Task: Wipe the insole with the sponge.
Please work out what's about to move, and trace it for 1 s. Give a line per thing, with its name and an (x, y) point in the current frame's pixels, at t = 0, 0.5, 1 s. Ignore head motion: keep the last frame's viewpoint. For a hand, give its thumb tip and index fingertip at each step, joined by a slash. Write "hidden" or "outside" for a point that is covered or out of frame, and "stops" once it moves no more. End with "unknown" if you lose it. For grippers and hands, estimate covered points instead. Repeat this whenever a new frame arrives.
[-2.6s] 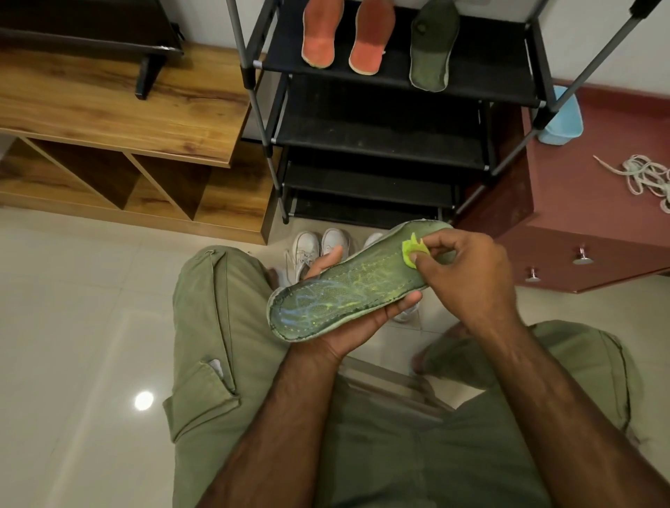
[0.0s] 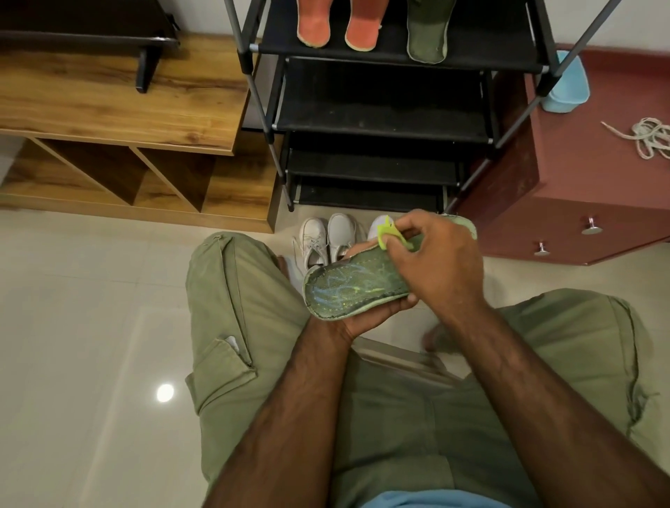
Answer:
thin lime green sponge: (390, 234) (376, 246) (420, 227)
right hand: (386, 232)/(390, 226) (373, 248)/(376, 241) (417, 227)/(419, 222)

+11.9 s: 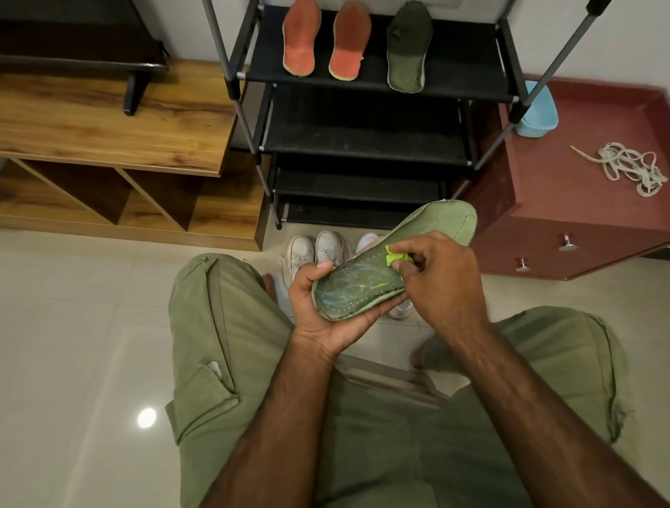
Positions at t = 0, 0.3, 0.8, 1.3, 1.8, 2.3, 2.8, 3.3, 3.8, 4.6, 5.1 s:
olive green insole: (393, 260) (394, 255) (398, 248) (397, 241) (391, 240) (391, 242) (389, 245) (386, 243) (385, 248) stops
thin lime green sponge: (396, 257) (378, 258) (348, 280) (344, 272) (364, 260) (357, 265) (371, 263) (356, 269) (381, 267) (360, 290) (357, 291)
left hand: (344, 261)/(391, 257) (342, 265)/(386, 255) (342, 257)/(378, 261) (340, 257)/(374, 259) (348, 257)/(375, 248) (349, 256)/(375, 254) (351, 260)/(376, 248) (350, 263)/(374, 251) (352, 266)/(375, 248) (351, 266)/(377, 250) (350, 270)/(373, 255)
right hand: (396, 259)/(389, 244) (376, 258)/(373, 242) (348, 282)/(340, 266) (346, 268)/(339, 259) (365, 258)/(361, 253) (356, 264)/(354, 257) (383, 256)/(384, 253) (364, 272)/(357, 260) (401, 269)/(384, 265) (382, 299)/(361, 294) (381, 299)/(360, 293)

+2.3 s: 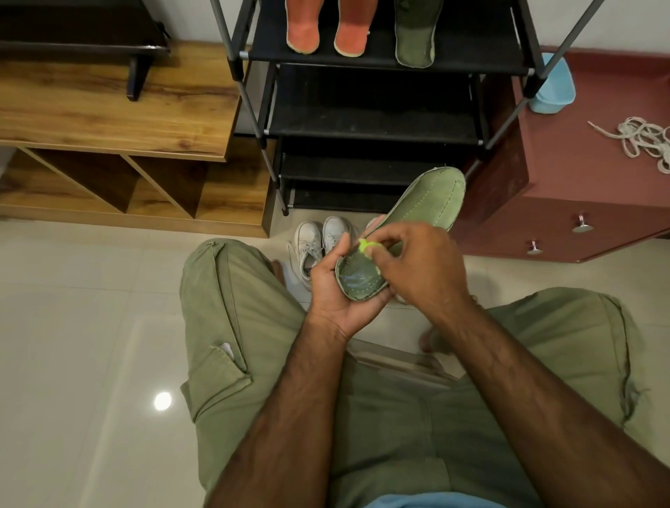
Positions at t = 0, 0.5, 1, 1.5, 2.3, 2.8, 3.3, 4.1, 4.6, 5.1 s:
thin lime green sponge: (366, 246) (381, 244) (365, 251) (391, 249) (369, 272) (367, 273) (346, 290) (338, 279) (379, 262) (356, 267)
left hand: (358, 238)/(384, 236) (360, 242)/(385, 229) (359, 244)/(383, 232) (361, 248)/(385, 230) (360, 248)/(386, 231) (359, 252)/(383, 236) (358, 250)/(381, 243) (355, 246)/(376, 249) (361, 252)/(383, 236) (362, 249)/(388, 243)
right hand: (365, 245)/(363, 239) (393, 237)/(394, 234) (374, 254)/(366, 242) (411, 250)/(394, 247) (392, 280)/(371, 276) (391, 280)/(369, 275) (371, 294)/(347, 297) (360, 286)/(336, 284) (398, 261)/(376, 256) (374, 271)/(352, 264)

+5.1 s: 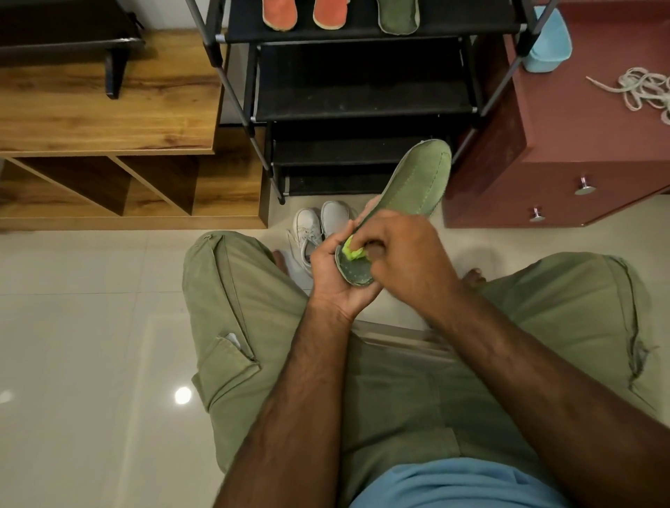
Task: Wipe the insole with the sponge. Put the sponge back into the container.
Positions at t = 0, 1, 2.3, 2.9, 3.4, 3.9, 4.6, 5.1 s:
olive green insole: (396, 207) (384, 201) outside outside stops
thin lime green sponge: (353, 249) (358, 267) outside (463, 63) (436, 142) (451, 129) (449, 144) (446, 142)
left hand: (358, 231)/(384, 222) (357, 231)/(375, 205) (449, 24)/(445, 3) (460, 56)/(480, 64) (419, 127)/(432, 137) (442, 116)/(441, 116) (436, 124)/(434, 124) (445, 145)/(431, 113)
right hand: (372, 251)/(348, 247) (380, 269)/(357, 266) outside (460, 80)/(462, 50) (457, 137)/(454, 127) (455, 138)/(475, 111) (470, 143)/(474, 112) (452, 153)/(456, 125)

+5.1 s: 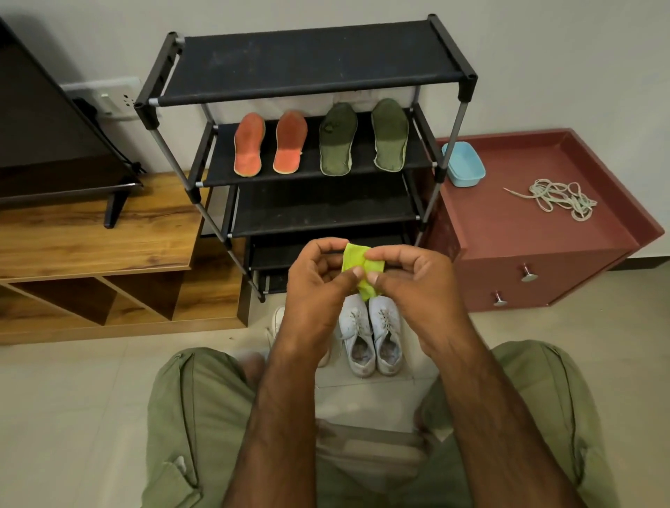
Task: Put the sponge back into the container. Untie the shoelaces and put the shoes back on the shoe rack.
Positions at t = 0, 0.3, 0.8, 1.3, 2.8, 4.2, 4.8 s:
thin lime green sponge: (361, 267) (365, 267) (377, 249) (375, 269) (394, 258) (463, 151) (461, 153)
left hand: (360, 270)/(347, 246) (351, 269)/(337, 243) (378, 274)/(377, 260) (359, 261)/(363, 260) (380, 267)/(384, 260) (476, 167)/(476, 159) (487, 167)/(486, 164)
right hand: (368, 275)/(366, 255) (383, 279)/(369, 247) (392, 252)/(405, 214) (385, 268)/(389, 243) (407, 269)/(417, 228) (469, 154)/(464, 153) (486, 148)/(478, 142)

